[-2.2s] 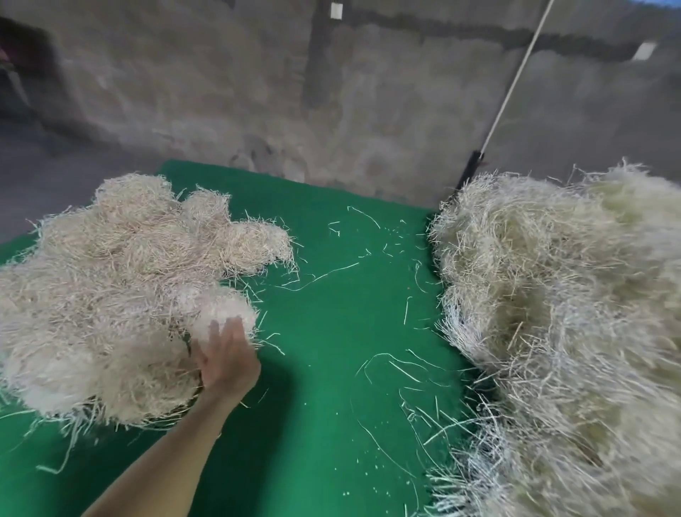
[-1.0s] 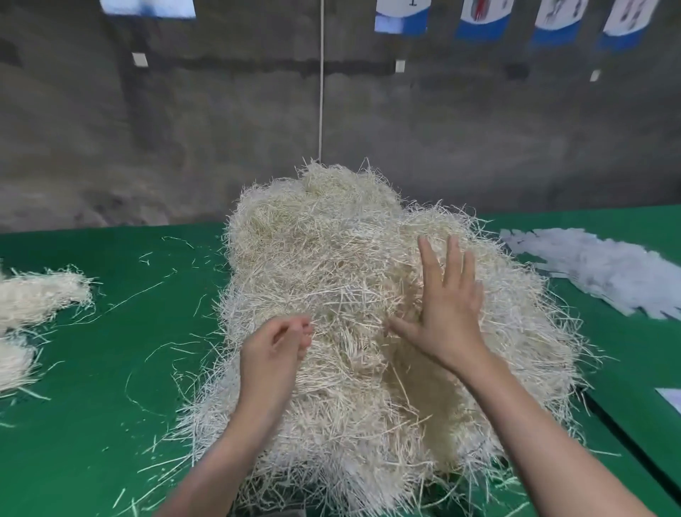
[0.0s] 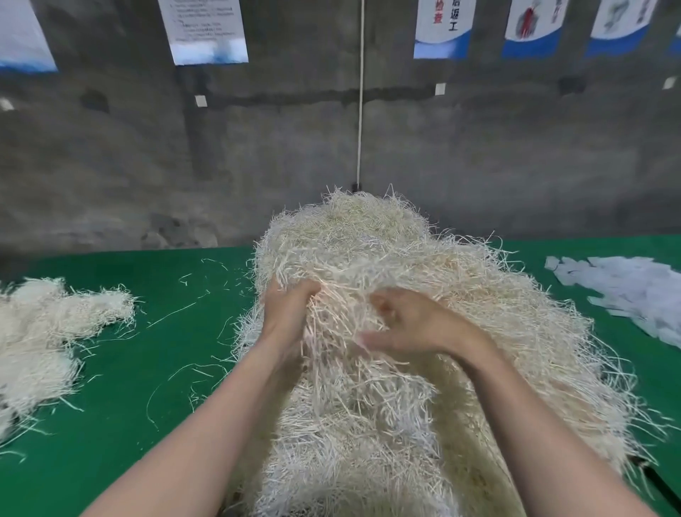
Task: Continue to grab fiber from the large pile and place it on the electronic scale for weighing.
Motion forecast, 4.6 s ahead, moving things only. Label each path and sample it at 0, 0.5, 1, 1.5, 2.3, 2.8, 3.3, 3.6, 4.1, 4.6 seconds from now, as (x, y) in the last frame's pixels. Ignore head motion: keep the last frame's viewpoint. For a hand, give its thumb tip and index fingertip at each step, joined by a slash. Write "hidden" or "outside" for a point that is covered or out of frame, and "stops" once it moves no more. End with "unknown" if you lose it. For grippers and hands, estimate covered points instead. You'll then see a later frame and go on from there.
large bundle of pale fiber: (332, 314) (320, 327) (309, 326) (289, 329) (267, 311) (322, 317) (282, 308) (298, 298) (311, 302) (289, 291)
left hand: (320, 288)/(299, 283) (290, 302)/(291, 289) (291, 307)/(283, 286) (262, 303)/(263, 290) (256, 273)/(266, 269) (303, 351)/(299, 328) (248, 305)/(251, 305) (298, 292)/(290, 267) (319, 281)/(310, 264) (289, 256)/(282, 250)
right hand: (357, 346)/(366, 307) (407, 363)/(397, 320) (375, 314)/(389, 281) (385, 379)/(377, 335) (259, 370)/(293, 248) (354, 325)/(341, 278) (400, 386)/(419, 338) (362, 326)/(385, 291) (310, 342)/(309, 306) (361, 376)/(365, 325)

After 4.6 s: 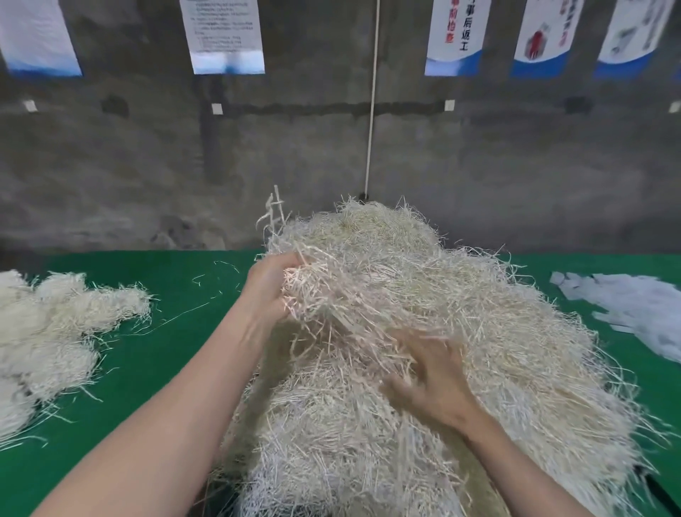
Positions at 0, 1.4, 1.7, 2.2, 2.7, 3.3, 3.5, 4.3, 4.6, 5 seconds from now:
large bundle of pale fiber: (314, 290) (301, 295) (313, 295) (307, 283) (303, 290) (283, 241) (297, 302) (276, 259) (297, 266) (298, 338)
left hand: (316, 258)/(309, 252) (272, 280)/(285, 282) (298, 273)/(292, 284) (292, 248)/(300, 250) (280, 263)/(273, 255) (276, 210)/(293, 200) (309, 287)/(320, 270) (264, 238)/(279, 235) (277, 243)/(284, 245) (307, 332)/(327, 305)
right hand: (378, 372)/(382, 325) (400, 369)/(414, 323) (365, 353)/(394, 275) (386, 353)/(397, 311) (426, 389)/(431, 330) (345, 316)/(348, 316) (384, 305)/(384, 299) (409, 369)/(407, 328) (381, 309)/(384, 288) (365, 336)/(361, 331)

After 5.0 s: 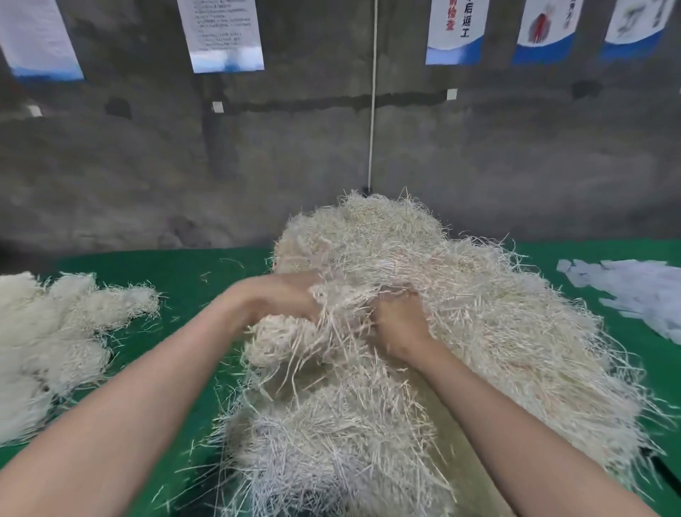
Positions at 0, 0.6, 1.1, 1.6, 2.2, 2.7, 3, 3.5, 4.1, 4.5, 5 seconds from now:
large bundle of pale fiber: (303, 328) (290, 289) (311, 236) (295, 251) (290, 217) (299, 227) (235, 186) (280, 246) (290, 323) (274, 273) (248, 272)
left hand: (311, 322)/(331, 296) (286, 280)/(300, 265) (306, 229)/(321, 221) (270, 240)/(289, 221) (286, 193)/(295, 192) (286, 193)/(302, 186) (233, 153)/(243, 139) (277, 217)/(285, 210) (281, 338)/(313, 288) (272, 256)/(284, 257) (240, 259)/(247, 251)
right hand: (369, 326)/(364, 321) (412, 363)/(394, 322) (354, 324)/(343, 307) (360, 343)/(368, 311) (367, 334)/(382, 314) (364, 283)/(365, 274) (390, 339)/(382, 341) (336, 191)/(350, 178) (312, 322)/(307, 323) (346, 303)/(344, 303) (341, 313)/(331, 256)

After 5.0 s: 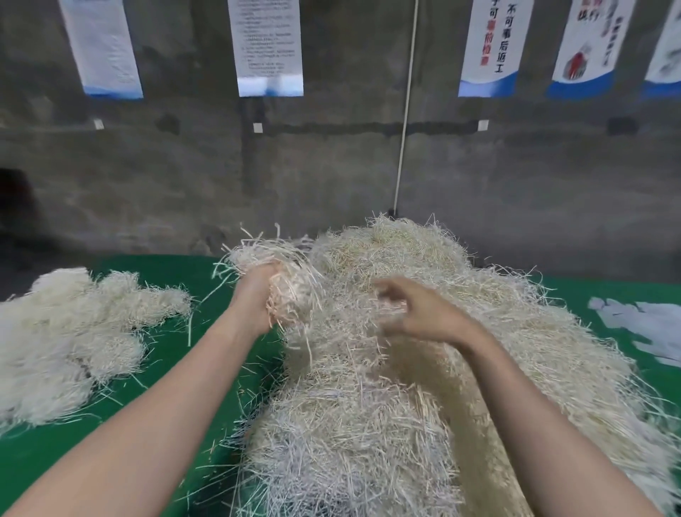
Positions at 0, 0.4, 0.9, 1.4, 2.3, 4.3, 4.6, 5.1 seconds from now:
large bundle of pale fiber: (287, 282) (286, 369) outside outside outside outside outside outside
left hand: (281, 270)/(287, 263) (295, 347)/(303, 348) (195, 477)/(225, 463) (203, 492)/(219, 464) outside outside/(235, 486) outside outside
right hand: (371, 328)/(365, 274) (234, 314)/(245, 301) (237, 463)/(267, 423) (239, 472)/(287, 438) outside outside/(257, 472) outside outside

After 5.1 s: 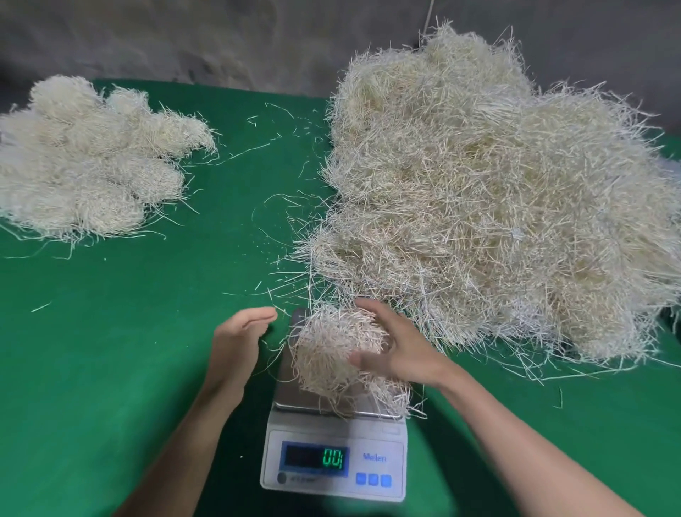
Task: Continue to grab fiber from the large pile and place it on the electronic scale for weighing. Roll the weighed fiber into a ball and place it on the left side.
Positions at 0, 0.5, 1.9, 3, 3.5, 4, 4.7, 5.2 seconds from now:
large bundle of pale fiber: (338, 354) (344, 337) stops
small tuft of pale fiber: hidden hidden hidden (440, 106) (414, 115) (442, 148) (397, 153) (416, 64)
left hand: (262, 323)/(279, 308) (269, 296)/(271, 306) (426, 192)/(429, 180) (457, 68)/(437, 69) (426, 82)/(423, 73) (444, 177)/(435, 137) (399, 160)/(379, 155) (446, 8)/(457, 10)
right hand: (344, 359)/(348, 297) (382, 285)/(371, 269) (485, 235)/(485, 152) (492, 171)/(485, 153) (527, 133)/(533, 116) (441, 160)/(435, 160) (493, 165)/(494, 136) (447, 150)/(446, 154)

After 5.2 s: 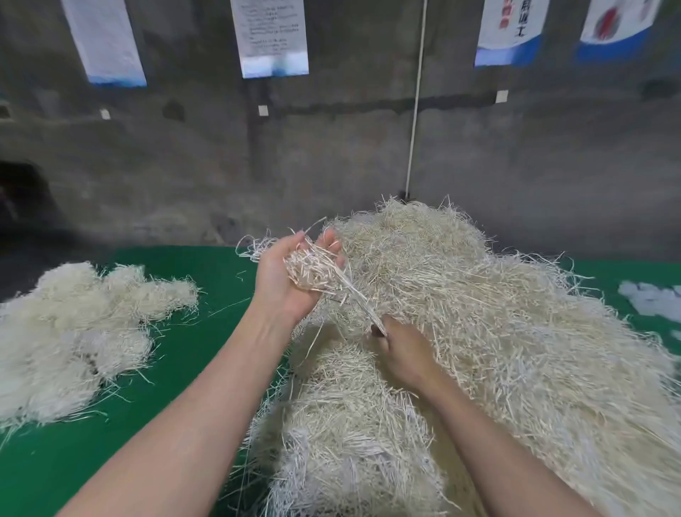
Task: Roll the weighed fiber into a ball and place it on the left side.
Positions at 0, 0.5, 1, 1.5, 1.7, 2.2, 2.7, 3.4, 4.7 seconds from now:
small tuft of pale fiber: (312, 268) (303, 255) (360, 309) (320, 303) (287, 295) (226, 277) (219, 278) (247, 382) outside
left hand: (315, 236)/(323, 237) (293, 224)/(296, 229) (369, 350)/(343, 329) (324, 286)/(322, 282) (287, 278)/(292, 274) (217, 250)/(222, 241) (256, 292)/(256, 275) (236, 397)/(253, 380) outside
right hand: (368, 331)/(371, 332) (397, 361)/(400, 341) (365, 314)/(367, 321) (388, 340)/(390, 358) (404, 348)/(408, 360) (405, 356)/(402, 352) (295, 342)/(283, 349) (204, 409)/(218, 351) outside

